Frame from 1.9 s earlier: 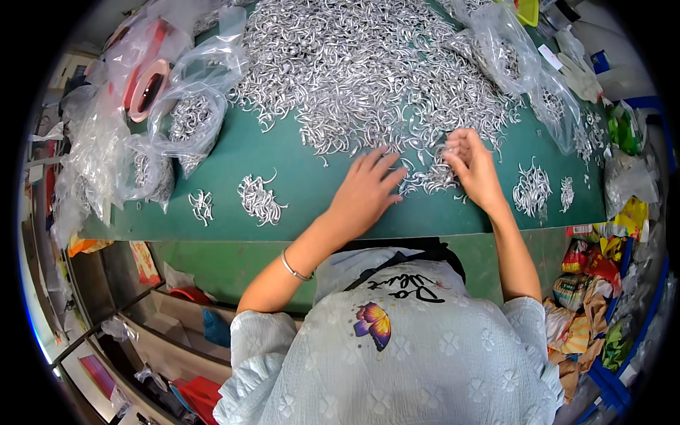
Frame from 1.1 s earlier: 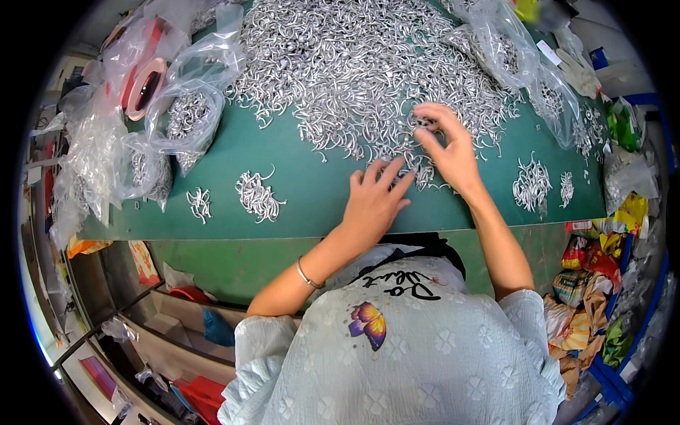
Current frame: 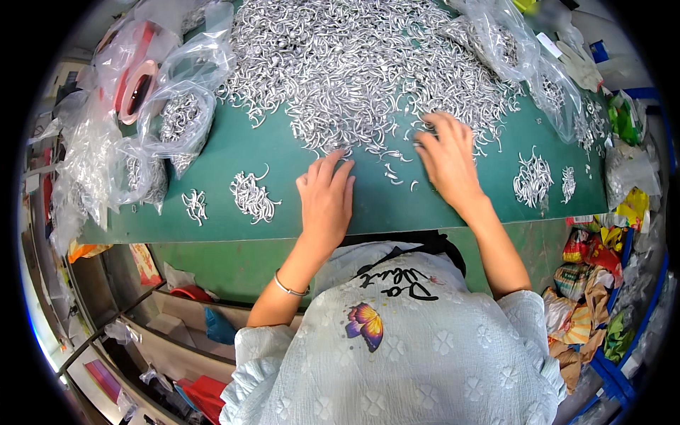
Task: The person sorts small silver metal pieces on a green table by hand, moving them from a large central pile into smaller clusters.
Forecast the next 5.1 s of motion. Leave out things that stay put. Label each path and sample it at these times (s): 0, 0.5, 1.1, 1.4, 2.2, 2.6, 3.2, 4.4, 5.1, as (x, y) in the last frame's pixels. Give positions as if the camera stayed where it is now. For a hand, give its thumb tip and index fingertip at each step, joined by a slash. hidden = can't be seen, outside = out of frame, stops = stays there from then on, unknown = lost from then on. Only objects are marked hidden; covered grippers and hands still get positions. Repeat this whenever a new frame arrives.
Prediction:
left hand: (349, 180)/(351, 160) (367, 197)/(367, 178) (367, 194)/(361, 170) (380, 188)/(372, 167) (353, 209)/(353, 198) (354, 210)/(354, 198) (353, 207)/(356, 195) (354, 203)/(356, 193) (338, 195)/(339, 184)
right hand: (421, 149)/(417, 134) (421, 151)/(424, 144) (373, 172)/(364, 161) (391, 177)/(376, 162) (399, 162)/(395, 146) (364, 172)/(354, 152) (397, 143)/(396, 129) (394, 148)/(392, 140) (378, 168)/(373, 164)

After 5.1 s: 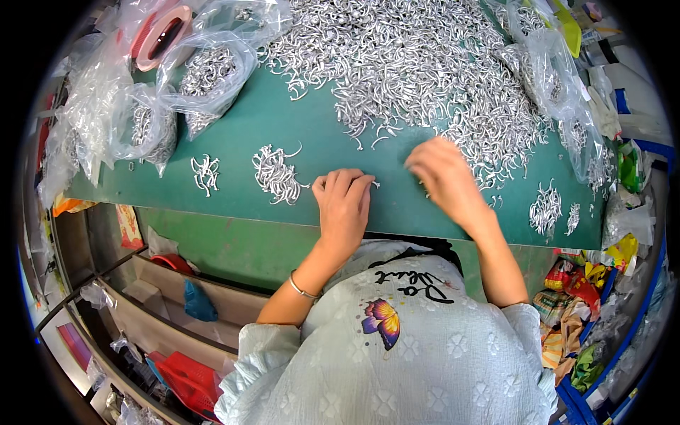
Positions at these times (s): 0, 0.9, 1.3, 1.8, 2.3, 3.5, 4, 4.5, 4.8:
left hand: (366, 188)/(371, 177) (400, 208)/(407, 190) (398, 214)/(406, 201) (390, 214)/(403, 198) (388, 214)/(402, 198) (391, 217)/(403, 205) (391, 217)/(403, 205) (395, 220)/(402, 207) (398, 216)/(402, 202)
right hand: (414, 169)/(411, 165) (365, 136)/(354, 122) (434, 145)/(433, 133) (419, 144)/(417, 133) (448, 114)/(435, 93) (443, 123)/(440, 120) (393, 146)/(395, 136) (405, 184)/(407, 174) (423, 157)/(425, 144)

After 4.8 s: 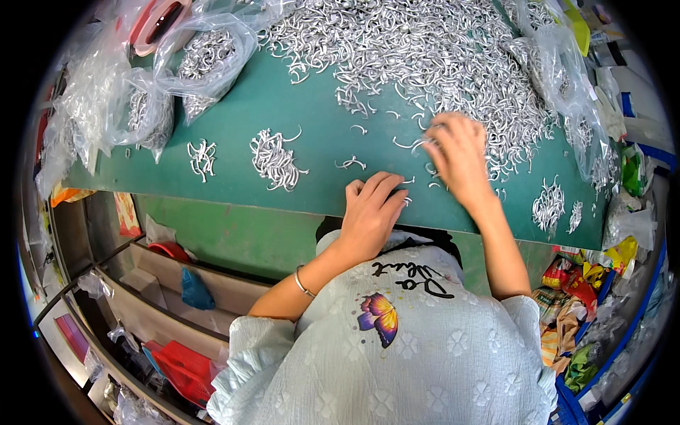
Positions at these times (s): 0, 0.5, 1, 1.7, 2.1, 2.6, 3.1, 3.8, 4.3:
few curved silver metal pieces: (351, 163) (351, 163) (354, 164) (348, 180) (326, 179) (297, 168) (304, 167) stops
left hand: (399, 206)/(404, 191) (398, 207)/(395, 187) (355, 184)/(350, 157) (347, 184)/(347, 166) (327, 177)/(327, 166) (327, 175)/(322, 159) (365, 183)/(364, 178) (371, 190)/(386, 173) (361, 183)/(376, 161)
right hand: (426, 146)/(429, 133) (411, 147)/(417, 140) (402, 182)/(402, 169) (396, 169)/(401, 162) (377, 165)/(379, 155) (391, 170)/(391, 155) (407, 159)/(409, 155) (375, 141)/(366, 126) (405, 118)/(408, 106)

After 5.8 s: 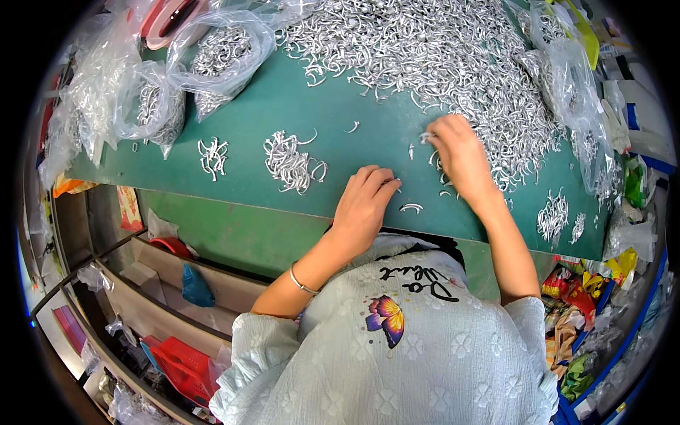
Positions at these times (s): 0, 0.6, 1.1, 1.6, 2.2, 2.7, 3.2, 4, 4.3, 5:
small bunch of thin silver metal pieces: (411, 207) (411, 207) (411, 207) (411, 207) (411, 207) (411, 207) (411, 207) (411, 206) (459, 210) (531, 215)
left hand: (386, 196)/(396, 182) (388, 197)/(395, 174) (388, 195)/(398, 177) (393, 193)/(400, 173) (386, 187)/(392, 167) (377, 187)/(389, 166) (396, 201)/(403, 178) (384, 206)/(398, 187) (408, 198)/(425, 185) (501, 213)/(520, 204)
right hand: (428, 139)/(431, 128) (440, 135)/(447, 130) (416, 132)/(410, 124) (400, 159)/(401, 153) (418, 188)/(417, 174) (421, 193)/(421, 182) (413, 161)/(413, 147) (409, 218)/(415, 205) (449, 216)/(461, 209) (522, 207)/(531, 211)

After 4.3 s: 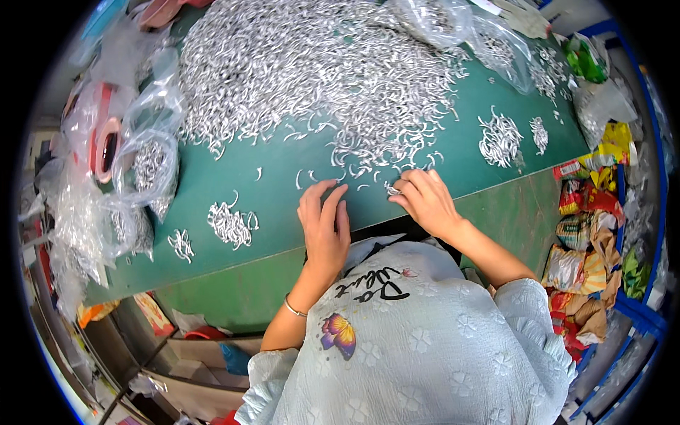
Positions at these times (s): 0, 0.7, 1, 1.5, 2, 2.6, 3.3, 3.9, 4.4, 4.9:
large pile of silver metal pieces: (319, 72) (319, 72) (319, 72) (319, 52) (314, 52) (303, 65) stops
small bunch of thin silver metal pieces: (393, 190) (478, 152) hidden hidden hidden hidden hidden hidden hidden hidden
handful of silver metal pieces: hidden hidden hidden hidden (326, 100) (312, 106) (284, 113) (280, 118) (265, 113) hidden
handful of silver metal pieces: hidden hidden hidden hidden hidden (380, 140) (382, 147) (424, 83) hidden hidden
left hand: (339, 205)/(343, 186) (442, 169)/(458, 149) (407, 181)/(408, 149) (365, 148)/(368, 114) (346, 124)/(347, 102) (309, 104)/(308, 91) (297, 109)/(289, 89) (267, 106)/(278, 96) (262, 115)/(258, 90) (291, 143)/(290, 124)
right hand: (392, 200)/(397, 188) (467, 150)/(477, 148) (438, 140)/(456, 112) (359, 166)/(373, 130) (378, 151)/(371, 112) (377, 152)/(374, 118) (364, 154)/(364, 139) (422, 88)/(414, 66) (427, 109)/(427, 103) (401, 122)/(406, 119)

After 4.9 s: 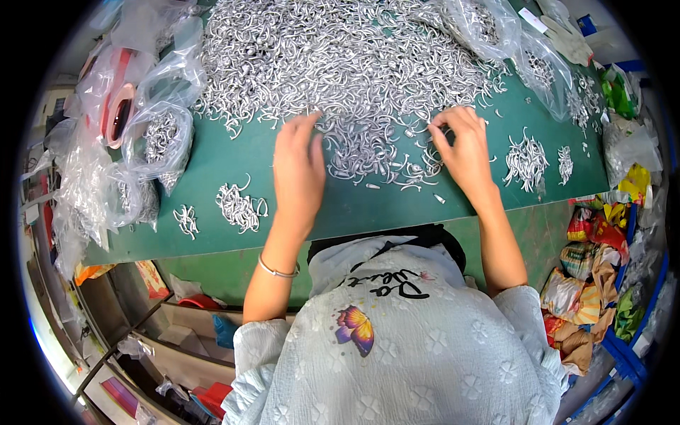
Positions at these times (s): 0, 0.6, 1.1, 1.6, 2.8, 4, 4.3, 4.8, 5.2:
left hand: (313, 132)/(316, 112) (338, 170)/(347, 159) (389, 214)/(392, 191) (368, 211)/(370, 203) (348, 221)/(354, 210) (318, 208)/(314, 201) (314, 209)/(308, 197) (319, 210)/(312, 193) (308, 203)/(301, 192)
right hand: (431, 127)/(437, 125) (423, 160)/(426, 158) (401, 206)/(399, 196) (423, 185)/(424, 171) (372, 181)/(374, 169) (369, 162)/(363, 153) (348, 173)/(350, 162) (315, 149)/(311, 142) (319, 162)/(321, 159)

